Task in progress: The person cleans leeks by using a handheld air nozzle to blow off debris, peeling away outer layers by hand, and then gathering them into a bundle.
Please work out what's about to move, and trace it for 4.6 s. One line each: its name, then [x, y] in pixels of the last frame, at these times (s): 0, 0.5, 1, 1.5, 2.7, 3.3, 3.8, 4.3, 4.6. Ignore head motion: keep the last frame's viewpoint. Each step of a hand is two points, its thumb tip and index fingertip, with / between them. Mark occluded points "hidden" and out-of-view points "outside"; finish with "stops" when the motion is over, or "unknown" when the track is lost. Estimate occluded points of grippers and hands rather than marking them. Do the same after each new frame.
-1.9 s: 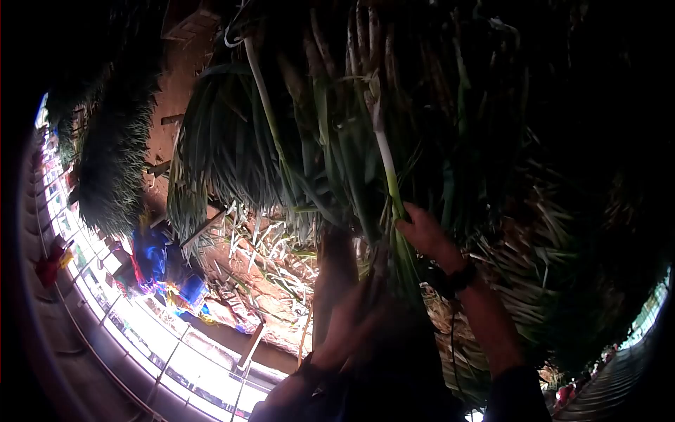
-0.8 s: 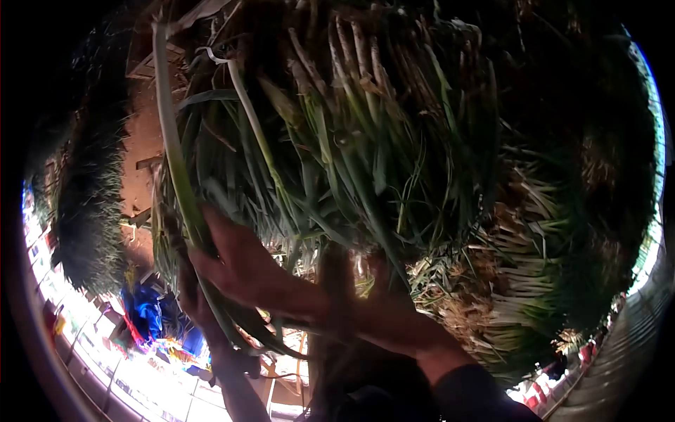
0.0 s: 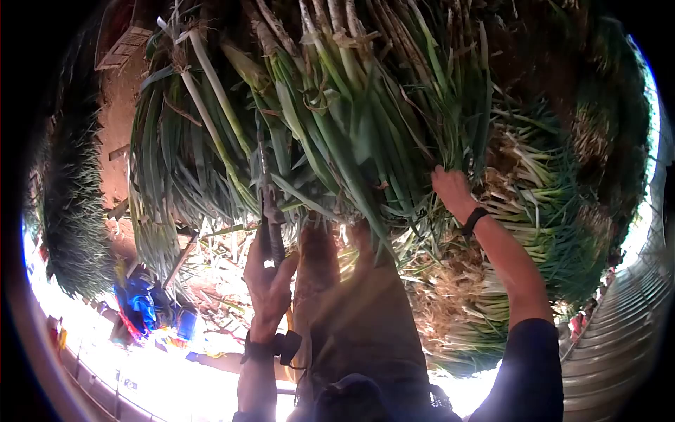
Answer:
air nozzle with orange hose: [269, 216] [333, 196] [346, 218] [325, 208] [386, 245] [421, 241] [395, 122] [382, 120] [333, 169]
thick leek: hidden hidden hidden [354, 56] [399, 133] [405, 153] [416, 165] [440, 161] [409, 143]
left hand: [289, 255]/[267, 223] [349, 247]/[328, 207] [361, 251]/[337, 212] [351, 247]/[317, 217] [393, 301]/[371, 254] [432, 293]/[409, 253] [413, 138]/[394, 129] [405, 135]/[390, 129] [338, 234]/[317, 193]
right hand: [444, 181]/[438, 172] [437, 350]/[438, 353] [493, 245]/[488, 245] [531, 9]/[524, 1] [408, 178]/[404, 167] [423, 192]/[425, 180] [431, 201]/[422, 186] [447, 201]/[440, 183] [411, 262]/[398, 193]

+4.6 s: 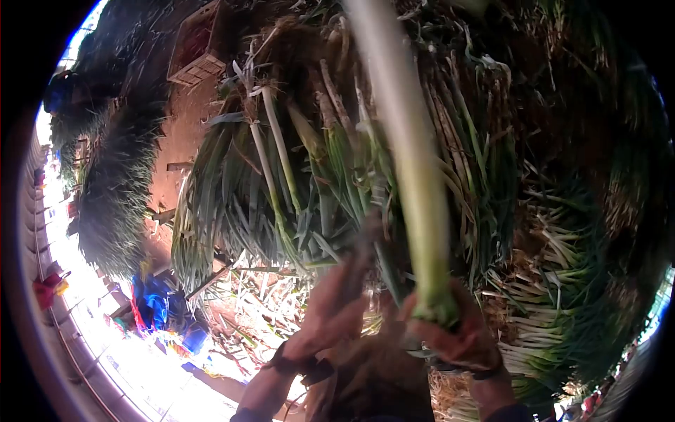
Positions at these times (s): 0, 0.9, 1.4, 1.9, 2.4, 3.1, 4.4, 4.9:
air nozzle with orange hose: [366, 243] [378, 274] [402, 233] [408, 220] [377, 231] [364, 238] [396, 230] [252, 284]
thick leek: [427, 232] [288, 181] stops
thin leek: hidden [409, 179] [425, 245] [469, 260] [544, 188] hidden hidden hidden
curved leek: hidden hidden hidden hidden [431, 171] [417, 175] [437, 273] [266, 246]
left hand: [361, 294]/[350, 260] [374, 316]/[361, 277] [409, 267]/[389, 236] [421, 260]/[407, 236] [394, 271]/[373, 239] [382, 283]/[360, 252] [407, 260]/[394, 242] [276, 301]/[256, 272]
right hand: [407, 323]/[407, 271] [407, 195]/[413, 183] [428, 266]/[428, 256] [473, 281]/[470, 271] [544, 203]/[549, 188] [414, 207]/[420, 194] [448, 311]/[447, 286] [297, 294]/[291, 250]

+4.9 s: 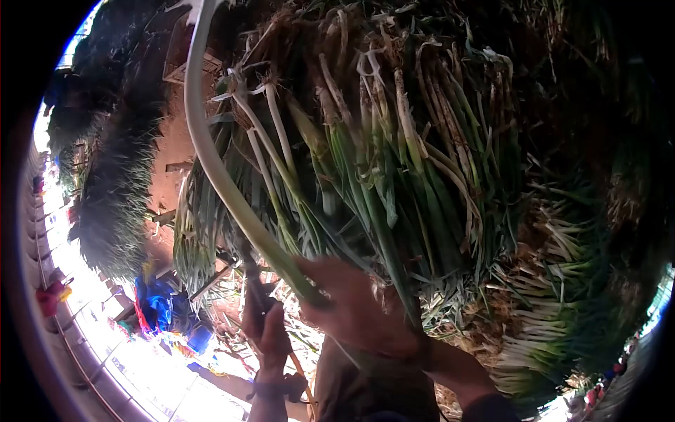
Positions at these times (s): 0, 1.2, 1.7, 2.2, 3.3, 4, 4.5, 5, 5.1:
air nozzle with orange hose: [256, 287] [430, 298] [442, 255] [445, 180] [336, 265] [432, 297] [441, 218] [425, 261] [393, 268]
curved leek: [269, 248] [285, 195] [285, 195] [285, 195] hidden hidden hidden hidden hidden
thick leek with forked leaves: hidden [447, 210] [442, 241] [447, 243] [290, 166] stops
leafy leek: hidden hidden hidden hidden [424, 157] [435, 237] [442, 255] [456, 232] [430, 225]
left hand: [281, 304]/[260, 274] [430, 337]/[417, 299] [448, 293]/[430, 260] [456, 194]/[441, 198] [344, 315]/[327, 278] [434, 332]/[419, 294] [447, 237]/[434, 222] [408, 291]/[405, 258] [381, 313]/[377, 272]
right hand: [303, 298]/[295, 254] [455, 239]/[463, 230] [461, 267]/[462, 254] [465, 268]/[458, 253] [425, 169]/[427, 152] [440, 256]/[453, 249] [453, 280]/[450, 266] [467, 283]/[458, 243] [451, 296]/[442, 235]

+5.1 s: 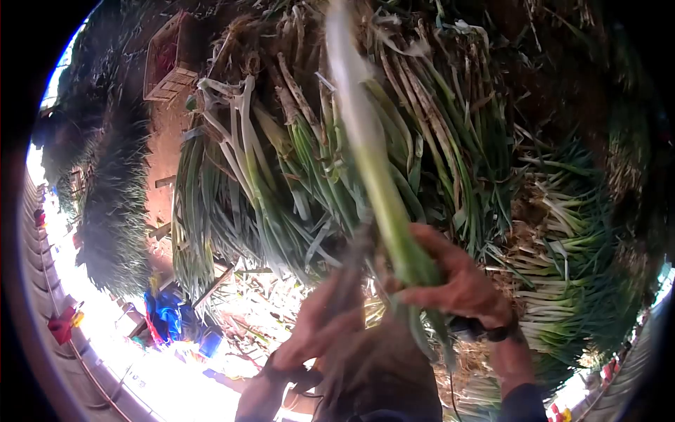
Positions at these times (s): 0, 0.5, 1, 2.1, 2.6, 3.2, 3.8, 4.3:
air nozzle with orange hose: [354, 264] [247, 260] [369, 244] [421, 182] [427, 248] [383, 231] [383, 253] [355, 336]
leafy leek: [390, 216] [254, 196] stops
thin leek: hidden hidden [443, 171] [453, 224] [507, 216] [513, 155] [486, 164] [486, 164]
long leek with splayed leaf: hidden hidden hidden hidden hidden [444, 173] [437, 195] [383, 238]
left hand: [344, 312]/[339, 269] [267, 291]/[249, 259] [386, 294]/[363, 248] [432, 201]/[420, 192] [430, 293]/[411, 256] [397, 276]/[375, 240] [399, 299]/[377, 259] [362, 356]/[344, 318]
right hand: [401, 296]/[386, 229] [364, 178]/[374, 161] [433, 191]/[445, 180] [433, 263]/[445, 233] [483, 265]/[496, 231] [505, 169]/[514, 153] [435, 224]/[448, 195] [389, 284]/[400, 247]

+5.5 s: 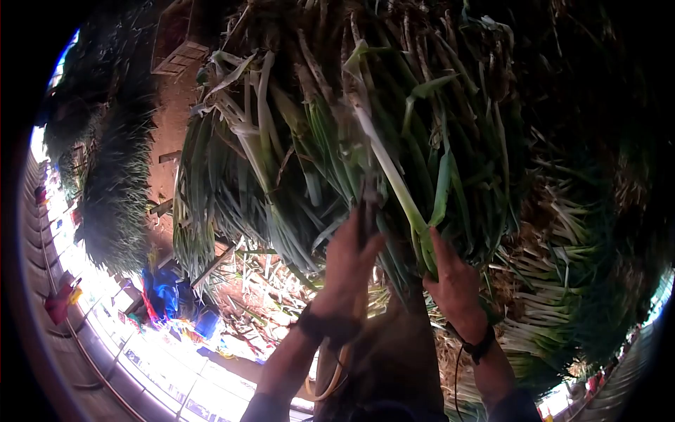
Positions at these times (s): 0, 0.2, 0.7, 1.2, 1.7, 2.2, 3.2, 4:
air nozzle with orange hose: [367, 209] [357, 166] [373, 245] [322, 257] [273, 268] [404, 261] [439, 275] [411, 187]
long leek with splayed leaf: [416, 219] [415, 217] [439, 218] [119, 288] [283, 180] stops
slender leek: hidden hidden hidden hidden hidden [453, 187] [451, 223] [447, 223]
left hand: [381, 235]/[365, 212] [375, 178]/[364, 167] [355, 276]/[350, 237] [177, 300]/[152, 275] [298, 288]/[272, 256] [406, 313]/[382, 273] [432, 323]/[423, 284] [422, 207]/[407, 186]
right hand: [429, 272]/[436, 222] [429, 273]/[435, 225] [444, 308]/[467, 247] [189, 352]/[162, 290] [359, 207]/[357, 184] [453, 211]/[453, 189] [447, 246]/[455, 220] [440, 246]/[445, 224]

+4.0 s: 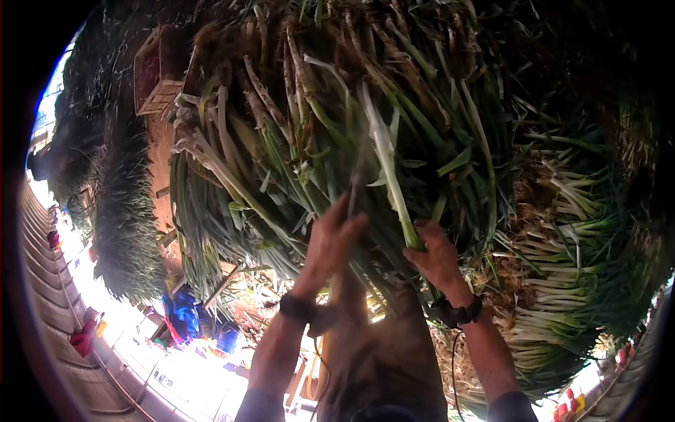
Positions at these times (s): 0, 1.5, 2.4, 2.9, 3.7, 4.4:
air nozzle with orange hose: [353, 198] [343, 257] [324, 251] [348, 294] [356, 308] [330, 175]
slender leek: [408, 227] [498, 157] [483, 131] stops
pair of leeks: hidden [405, 113] [383, 158] [367, 208] [392, 218] [379, 228]
left hand: [363, 218]/[353, 196] [354, 300]/[332, 261] [343, 298]/[311, 260] [352, 335]/[332, 297] [357, 338]/[346, 302] [337, 190]/[337, 177]
right hand: [406, 251]/[411, 227] [500, 169]/[506, 152] [386, 195]/[398, 162] [372, 254]/[380, 236] [400, 249]/[397, 238] [385, 260]/[382, 236]

